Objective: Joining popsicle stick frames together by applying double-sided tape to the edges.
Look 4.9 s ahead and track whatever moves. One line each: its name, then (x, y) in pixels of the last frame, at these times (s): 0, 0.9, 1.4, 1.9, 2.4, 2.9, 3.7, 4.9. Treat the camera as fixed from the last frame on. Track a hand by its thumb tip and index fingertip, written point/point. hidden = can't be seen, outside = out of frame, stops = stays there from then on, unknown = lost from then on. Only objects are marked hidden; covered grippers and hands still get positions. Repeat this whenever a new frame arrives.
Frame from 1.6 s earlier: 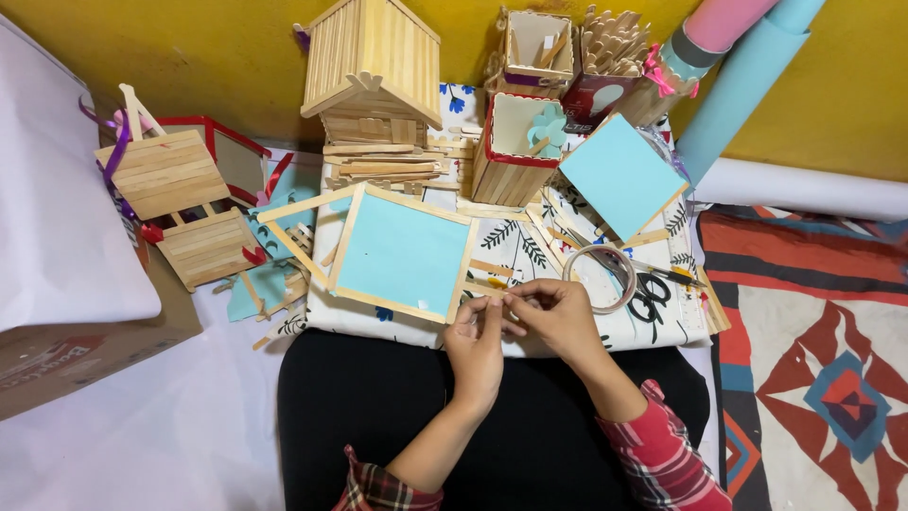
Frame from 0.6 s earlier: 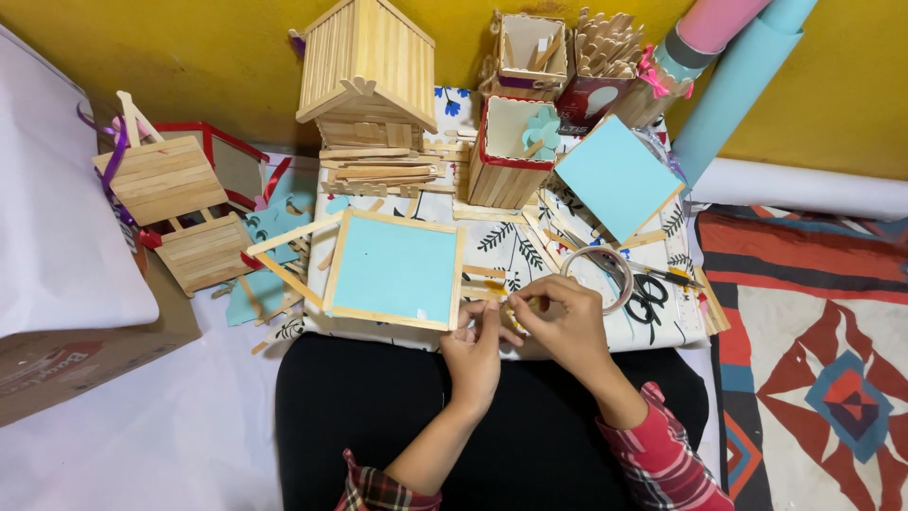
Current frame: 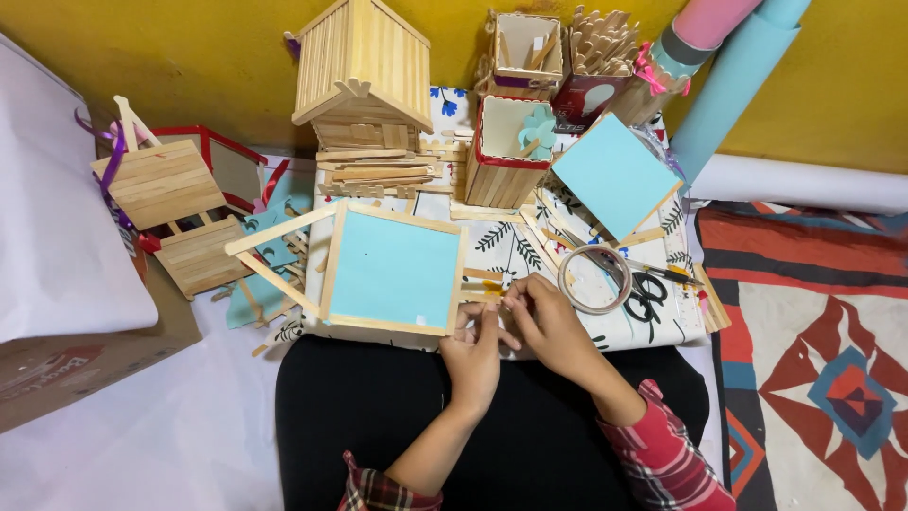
blue popsicle stick frame with triangular hanger: (393, 271) (405, 267) (400, 282) (398, 290) (400, 289) (396, 296) stops

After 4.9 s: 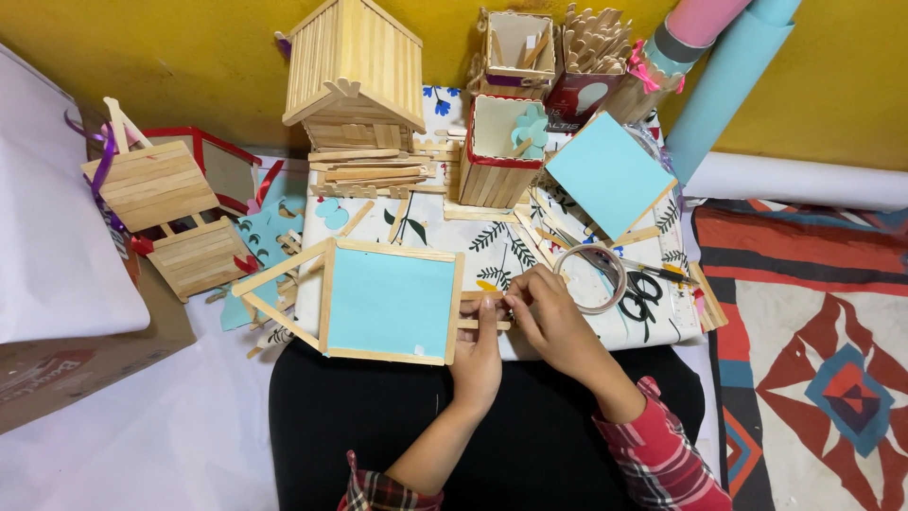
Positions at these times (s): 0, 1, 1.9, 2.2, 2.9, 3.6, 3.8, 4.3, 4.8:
blue popsicle stick frame with triangular hanger: (389, 301) (387, 301) (405, 275) stops
left hand: (487, 302)/(482, 307) (486, 302)/(482, 307) (493, 358)/(505, 313) (465, 305)/(461, 273) (465, 312)/(461, 279) (455, 312)/(463, 282) (455, 312)/(464, 283) (453, 314)/(462, 285) (464, 338)/(461, 293)
right hand: (509, 299)/(513, 301) (559, 264)/(557, 263) (519, 288)/(518, 275) (526, 285)/(519, 279) (487, 315)/(495, 283) (489, 314)/(495, 303) (477, 307)/(481, 298) (514, 275)/(512, 286) (506, 330)/(513, 310)

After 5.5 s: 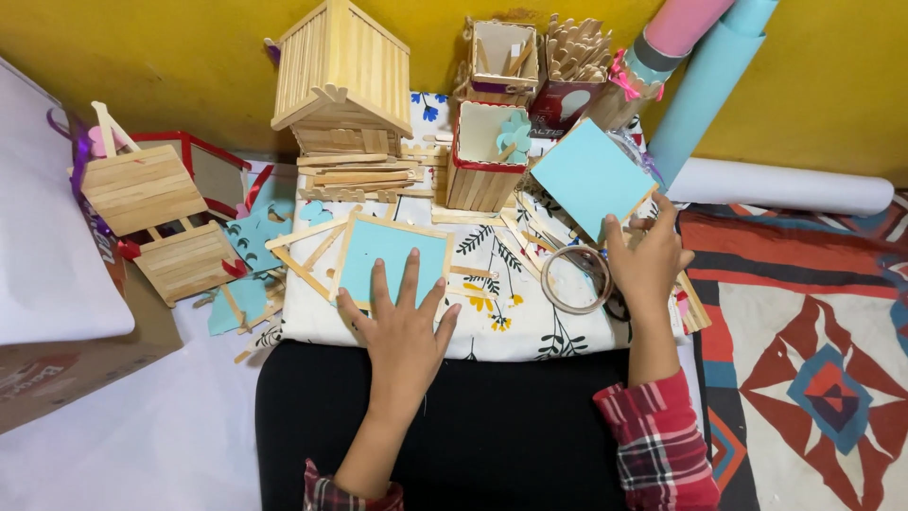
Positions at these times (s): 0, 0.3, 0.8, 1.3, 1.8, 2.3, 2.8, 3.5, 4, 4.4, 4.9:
blue popsicle stick frame with triangular hanger: (390, 264) (390, 264) (390, 264) (390, 264) (390, 264) (389, 271) (359, 273) stops
plain blue popsicle stick frame: (593, 180) (603, 173) (490, 286) (495, 277) (568, 206) (524, 287) (552, 248) (554, 251) (554, 253) (573, 245) (543, 252)
left hand: (458, 304)/(442, 288) (451, 296)/(443, 278) (450, 301)/(446, 335) (439, 300)/(442, 314) (295, 273)/(255, 274) (298, 273)/(291, 272) (261, 277)/(231, 267) (497, 320)/(469, 278) (462, 295)/(467, 286) (460, 295)/(466, 284) (457, 296)/(447, 261)
right hand: (611, 220)/(653, 196) (621, 212)/(669, 190) (538, 271)/(533, 280) (552, 257)/(548, 268) (610, 235)/(607, 232) (574, 269)/(569, 235) (588, 230)/(605, 201) (589, 225)/(588, 217) (597, 242)/(613, 238) (629, 235)/(637, 228) (597, 248)/(604, 220)

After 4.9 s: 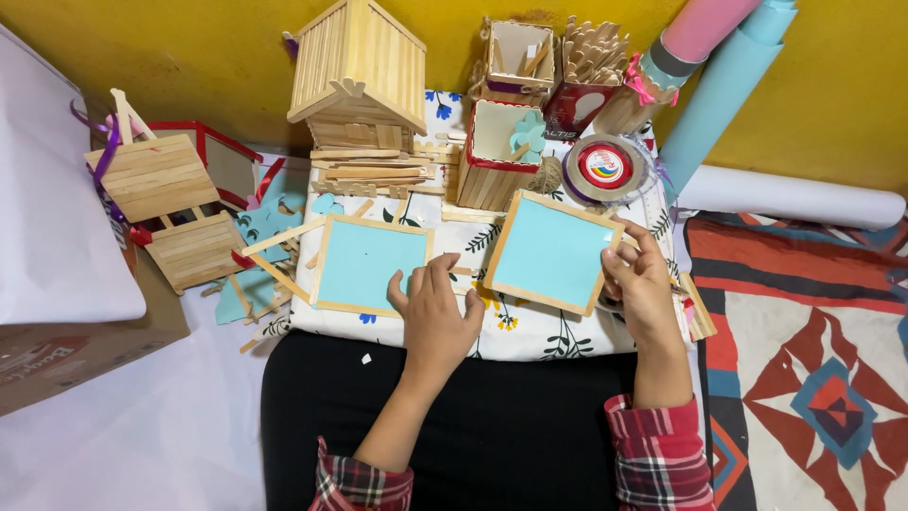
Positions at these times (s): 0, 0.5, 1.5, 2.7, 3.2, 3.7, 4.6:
plain blue popsicle stick frame: (553, 253) (531, 274) (500, 281) stops
left hand: (467, 293)/(457, 258) (412, 285)/(417, 273) (450, 323)/(436, 289) (436, 304)/(418, 273) (387, 286)/(389, 270) (453, 331)/(438, 285) (451, 325)/(446, 291)
right hand: (608, 250)/(616, 222) (581, 264)/(586, 226) (548, 263)/(552, 231) (541, 267)/(552, 240) (548, 267)/(558, 237) (550, 268)/(556, 245) (540, 263)/(547, 262)

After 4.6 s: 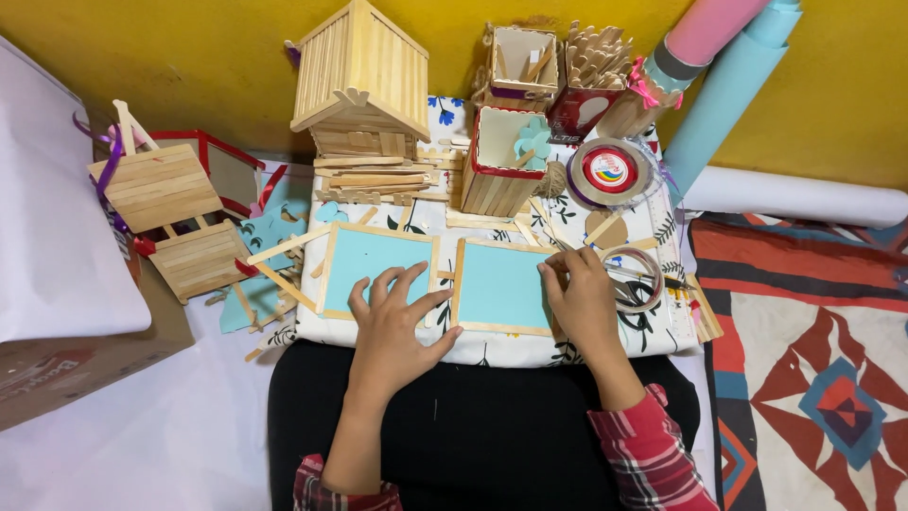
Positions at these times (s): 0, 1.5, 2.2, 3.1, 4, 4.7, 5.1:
left hand: (458, 330)/(451, 296) (403, 296)/(425, 263) (466, 319)/(452, 285) (466, 319)/(455, 288) (456, 311)/(453, 282) stops
right hand: (544, 267)/(552, 265) (543, 272)/(551, 271) (579, 235)/(592, 236) (515, 232)/(516, 229) (575, 230)/(572, 223) (517, 243)/(520, 242) (557, 227)/(563, 224)

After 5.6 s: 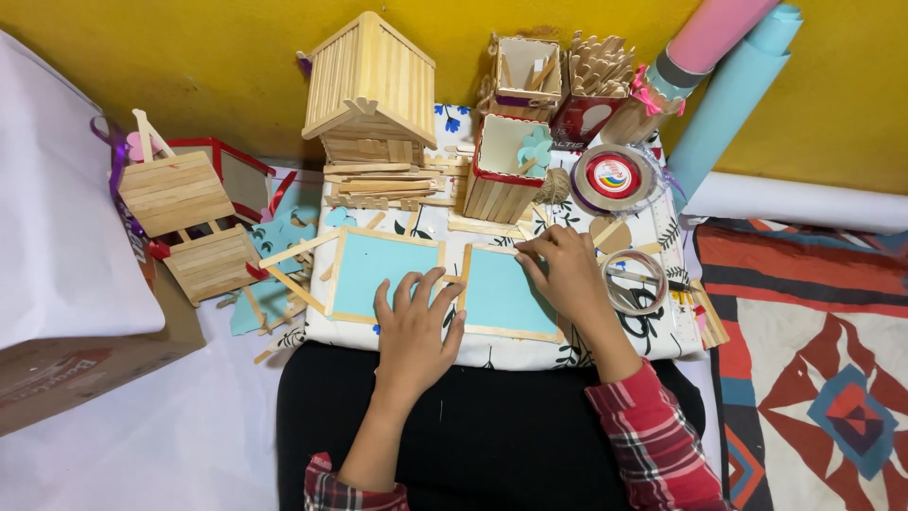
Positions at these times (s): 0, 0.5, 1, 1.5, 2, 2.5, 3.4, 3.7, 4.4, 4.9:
blue popsicle stick frame with triangular hanger: (384, 278) (384, 278) (384, 278) (384, 278) (384, 278) (381, 273) (389, 263) (405, 266) (415, 267) (420, 267)
plain blue popsicle stick frame: (511, 292) (511, 292) (511, 292) (511, 292) (511, 292) (511, 292) (516, 299) (530, 306) (536, 325) (533, 327)
left hand: (460, 313)/(461, 288) (331, 286)/(260, 272) (367, 314)/(316, 287) (364, 311)/(318, 283) (362, 308)/(315, 281) (358, 303)/(310, 274) (321, 292)/(308, 271) (333, 291)/(322, 268) (443, 307)/(433, 287) (462, 311)/(450, 289)
right hand: (520, 256)/(521, 251) (453, 334)/(475, 247) (451, 336)/(464, 258) (453, 331)/(457, 260) (456, 330)/(451, 265) (459, 313)/(462, 244) (542, 272)/(535, 245) (512, 289)/(498, 268) (508, 303)/(533, 301) (499, 300)/(503, 301)

